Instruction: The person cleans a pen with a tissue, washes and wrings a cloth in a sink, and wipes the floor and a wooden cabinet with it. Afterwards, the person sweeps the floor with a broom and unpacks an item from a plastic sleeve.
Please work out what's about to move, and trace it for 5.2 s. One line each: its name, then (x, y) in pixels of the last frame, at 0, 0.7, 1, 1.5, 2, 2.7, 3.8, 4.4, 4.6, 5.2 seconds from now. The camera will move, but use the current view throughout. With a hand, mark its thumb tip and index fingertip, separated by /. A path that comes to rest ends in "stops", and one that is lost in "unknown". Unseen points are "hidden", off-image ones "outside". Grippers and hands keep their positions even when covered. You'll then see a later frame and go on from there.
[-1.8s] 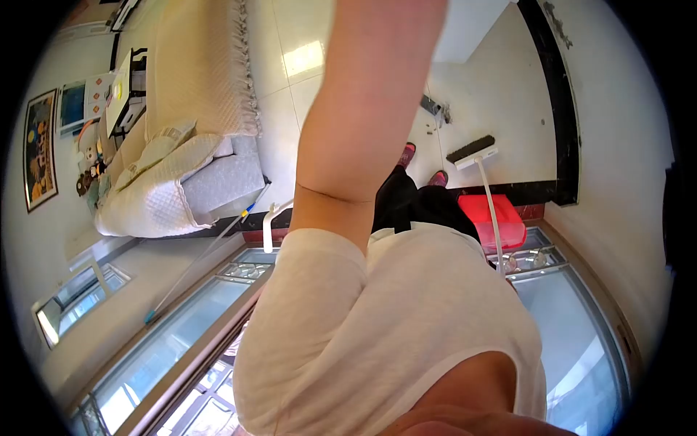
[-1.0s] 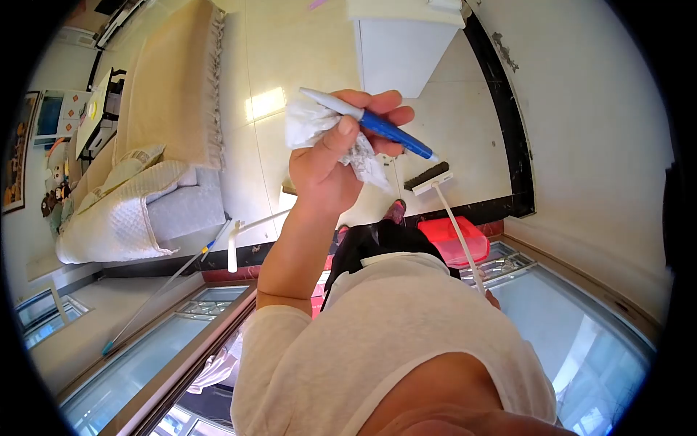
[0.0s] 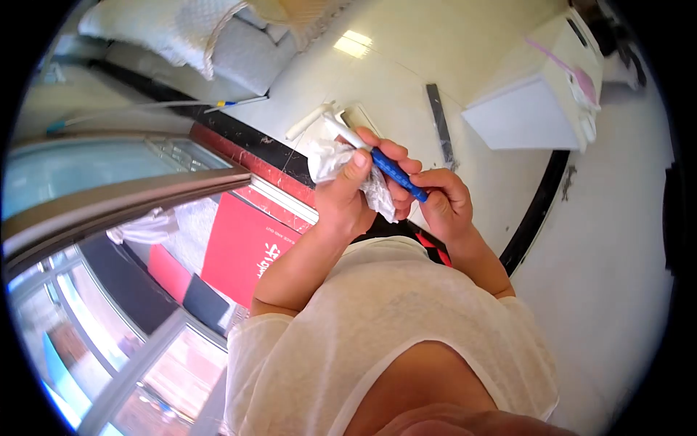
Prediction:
blue and white pen: (379, 159) (350, 227) (320, 231) (214, 185) (151, 259) (133, 249) (146, 221) (159, 241) (141, 261) (147, 275)
crumpled white tissue: (343, 169) (326, 280) (300, 279) (186, 255) (167, 253) (164, 240) (158, 248) (159, 259) (159, 261) (147, 298)
left hand: (357, 156)/(370, 143) (337, 250)/(335, 230) (307, 246)/(300, 232) (180, 270)/(191, 231) (163, 259)/(169, 237) (169, 249)/(156, 227) (143, 254)/(168, 225) (149, 257)/(173, 240) (151, 258)/(171, 251) (145, 297)/(151, 276)
right hand: (433, 201)/(410, 179) (378, 179)/(356, 185) (345, 191)/(322, 187) (197, 183)/(210, 157) (146, 282)/(140, 260) (125, 273)/(126, 248) (113, 231)/(126, 211) (164, 239)/(154, 236) (147, 269)/(142, 258) (131, 253)/(144, 270)

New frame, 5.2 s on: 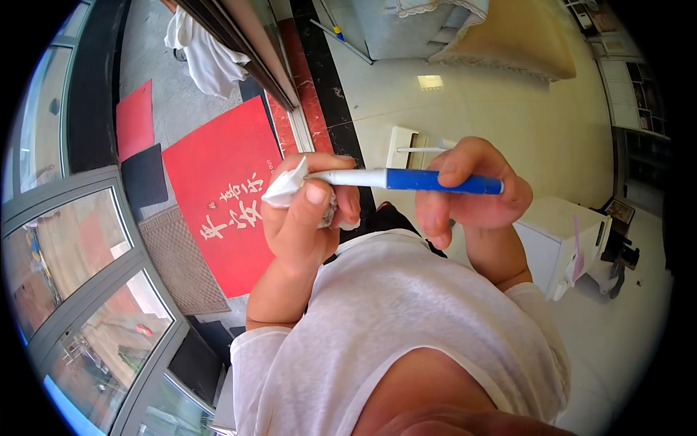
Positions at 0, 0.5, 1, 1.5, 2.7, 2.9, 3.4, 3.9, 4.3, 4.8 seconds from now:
blue and white pen: (405, 179) (371, 153) (322, 135) (303, 153) (352, 150) (411, 115) (448, 125) (375, 131) (226, 99) (192, 167)
crumpled white tissue: (292, 187) (253, 181) (287, 143) (276, 161) (358, 188) (370, 206) (432, 178) (302, 196) (223, 211) (280, 175)
left hand: (311, 188)/(341, 164) (217, 184)/(270, 140) (262, 132)/(283, 99) (258, 137)/(267, 128) (362, 159)/(359, 167) (378, 181)/(371, 193) (441, 149)/(440, 163) (376, 160)/(374, 175) (212, 174)/(221, 173) (158, 139)/(171, 138)
right hand: (527, 187)/(435, 179) (474, 156)/(415, 136) (365, 152)/(342, 131) (353, 163)/(327, 147) (351, 120)/(346, 143) (441, 79)/(424, 93) (456, 103)/(443, 120) (421, 63)/(412, 81) (221, 128)/(221, 142) (195, 176)/(202, 170)

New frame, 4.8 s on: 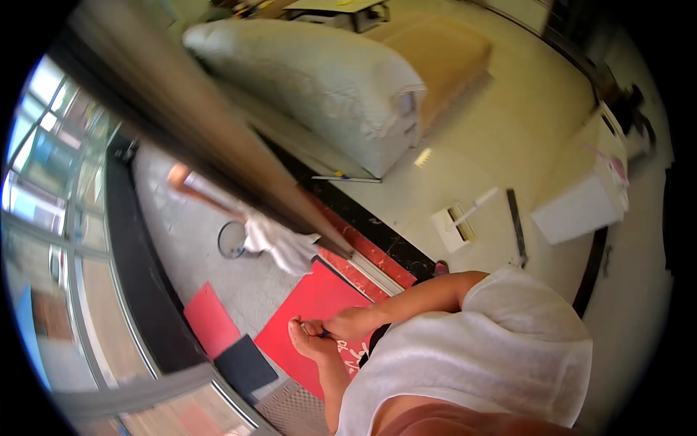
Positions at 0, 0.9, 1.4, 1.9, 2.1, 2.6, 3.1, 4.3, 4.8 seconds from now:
blue and white pen: (325, 332) (539, 226) (578, 222) hidden hidden hidden hidden hidden hidden
crumpled white tissue: (378, 294) (365, 219) (412, 204) (470, 225) (523, 230) (459, 258) (373, 286) (244, 244) (244, 244)
left hand: (291, 323)/(300, 318) (427, 169)/(437, 172) (494, 159)/(501, 160) (544, 173)/(546, 176) (563, 191)/(563, 189) (505, 237)/(494, 222) (343, 368)/(335, 364) (173, 371)/(176, 370) (176, 337)/(177, 339)
right hand: (331, 338)/(333, 331) (533, 224)/(529, 227) (578, 216)/(575, 218) (564, 197)/(556, 197) (562, 192)/(550, 190) (496, 227)/(489, 234) (351, 300)/(362, 309) (234, 254)/(240, 260) (183, 214)/(187, 218)

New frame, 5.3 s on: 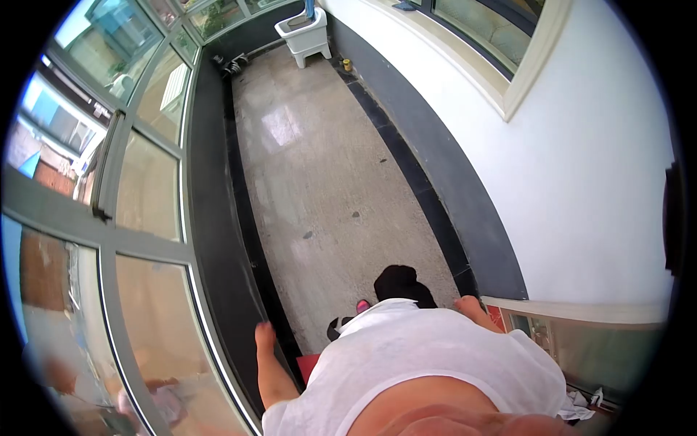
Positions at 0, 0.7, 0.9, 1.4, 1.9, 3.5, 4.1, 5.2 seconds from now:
left hand: (268, 324)/(270, 325) (269, 245)/(271, 247) (248, 180)/(249, 180) (269, 82)/(269, 86) (251, 70)/(252, 71) outside (288, 12)/(291, 16) (296, 24)/(297, 30)
right hand: (455, 305)/(458, 306) (402, 120)/(403, 124) (386, 115)/(388, 119) (361, 67)/(363, 71) (319, 24)/(320, 27) outside (306, 6)/(307, 9) (308, 46)/(309, 49)

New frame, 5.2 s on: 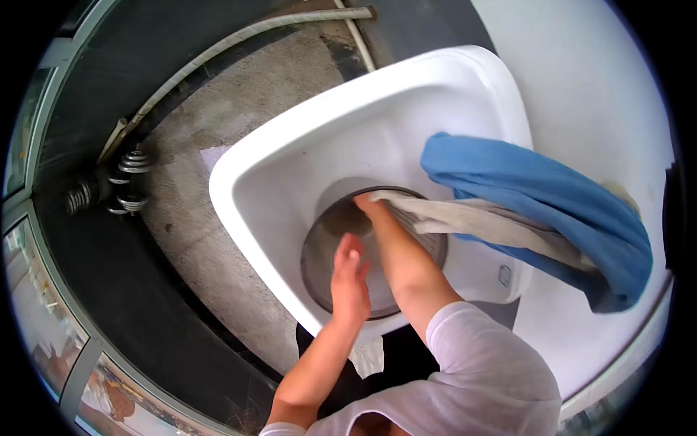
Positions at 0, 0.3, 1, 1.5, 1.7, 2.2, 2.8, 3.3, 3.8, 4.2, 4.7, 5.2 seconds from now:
blue cloth: (544, 202) (544, 202) (544, 202) hidden hidden (647, 329) stops
beige cloth: (479, 221) (479, 221) (479, 221) (479, 221) (518, 231) hidden hidden (574, 390) hidden hidden hidden hidden
round translucent mop spinner basket: (370, 253) (370, 253) (370, 253) (370, 253) (370, 253) (370, 253) (370, 253) (370, 253) (365, 244) (377, 223) (377, 209) (383, 223)
left hand: (354, 253)/(348, 237) (345, 246)/(336, 230) (444, 304)/(448, 281) (490, 281)/(485, 244) (523, 259)/(522, 221) unknown
right hand: (351, 188)/(353, 192) (360, 223)/(356, 217) (586, 286)/(591, 278) unknown

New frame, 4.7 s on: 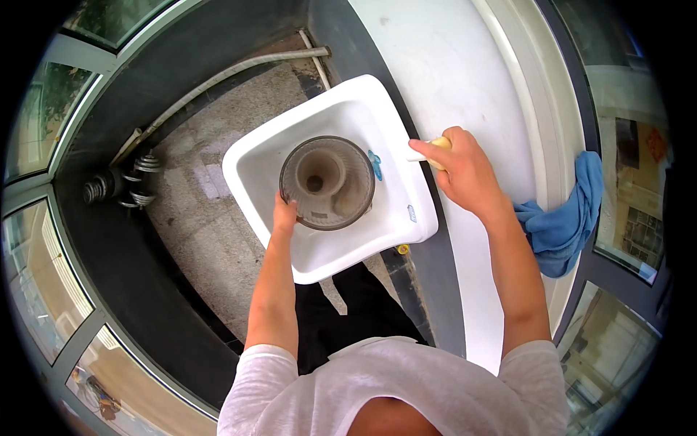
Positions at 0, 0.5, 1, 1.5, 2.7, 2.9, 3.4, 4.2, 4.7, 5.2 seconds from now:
beige cloth: hidden hidden hidden hidden hidden hidden hidden (362, 214) (462, 408) (404, 391)
left hand: (294, 201)/(284, 188) (329, 181)/(316, 168) (328, 170)/(338, 171) (320, 169)/(326, 169) (324, 194)/(326, 192) (317, 199)/(322, 195) (302, 214)/(310, 209) (300, 234)/(310, 228) (399, 293)/(409, 237) (402, 309)/(418, 271)
right hand: (441, 168)/(420, 143) (377, 188)/(371, 183) (328, 172)/(320, 179) (325, 172)/(316, 171) (439, 160)/(443, 135) (433, 171)/(445, 143) (433, 153)/(451, 149) (369, 219)/(372, 221) (543, 402)/(529, 384) (450, 337)/(495, 287)

